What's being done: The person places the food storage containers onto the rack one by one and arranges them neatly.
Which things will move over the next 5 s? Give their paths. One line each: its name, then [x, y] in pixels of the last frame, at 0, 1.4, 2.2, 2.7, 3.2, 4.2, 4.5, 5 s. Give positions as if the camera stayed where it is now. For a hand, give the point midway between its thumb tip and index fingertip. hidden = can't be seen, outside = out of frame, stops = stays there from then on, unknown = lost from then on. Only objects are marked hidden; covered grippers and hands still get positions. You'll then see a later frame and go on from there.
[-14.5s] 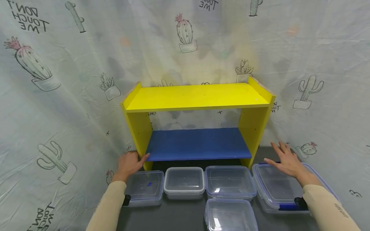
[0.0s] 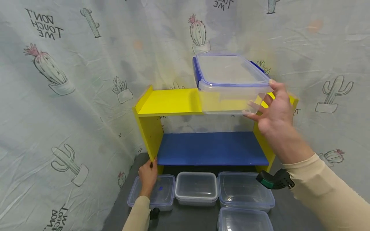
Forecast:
large clear container with dark blue clips: [232, 83] [187, 88] [168, 89] [161, 89] stops
right hand: [269, 79] [217, 81] [194, 81] [186, 81] [204, 83] [221, 114] [225, 121] [229, 143]

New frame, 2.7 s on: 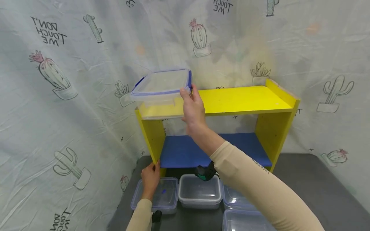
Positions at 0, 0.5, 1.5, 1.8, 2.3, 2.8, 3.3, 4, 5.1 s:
clear rectangular container with light blue rim: [236, 196] [236, 196] [236, 196] [236, 196] [236, 196] [236, 196] [236, 196] [254, 188] [260, 186]
right hand: [187, 84] [204, 86] [221, 116] [226, 124] [230, 145] [239, 163] [247, 176] [257, 179] [267, 181]

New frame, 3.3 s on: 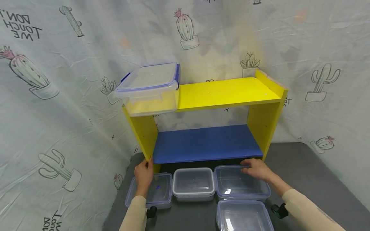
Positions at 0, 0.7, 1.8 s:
right hand: [239, 168] [249, 170] [259, 172]

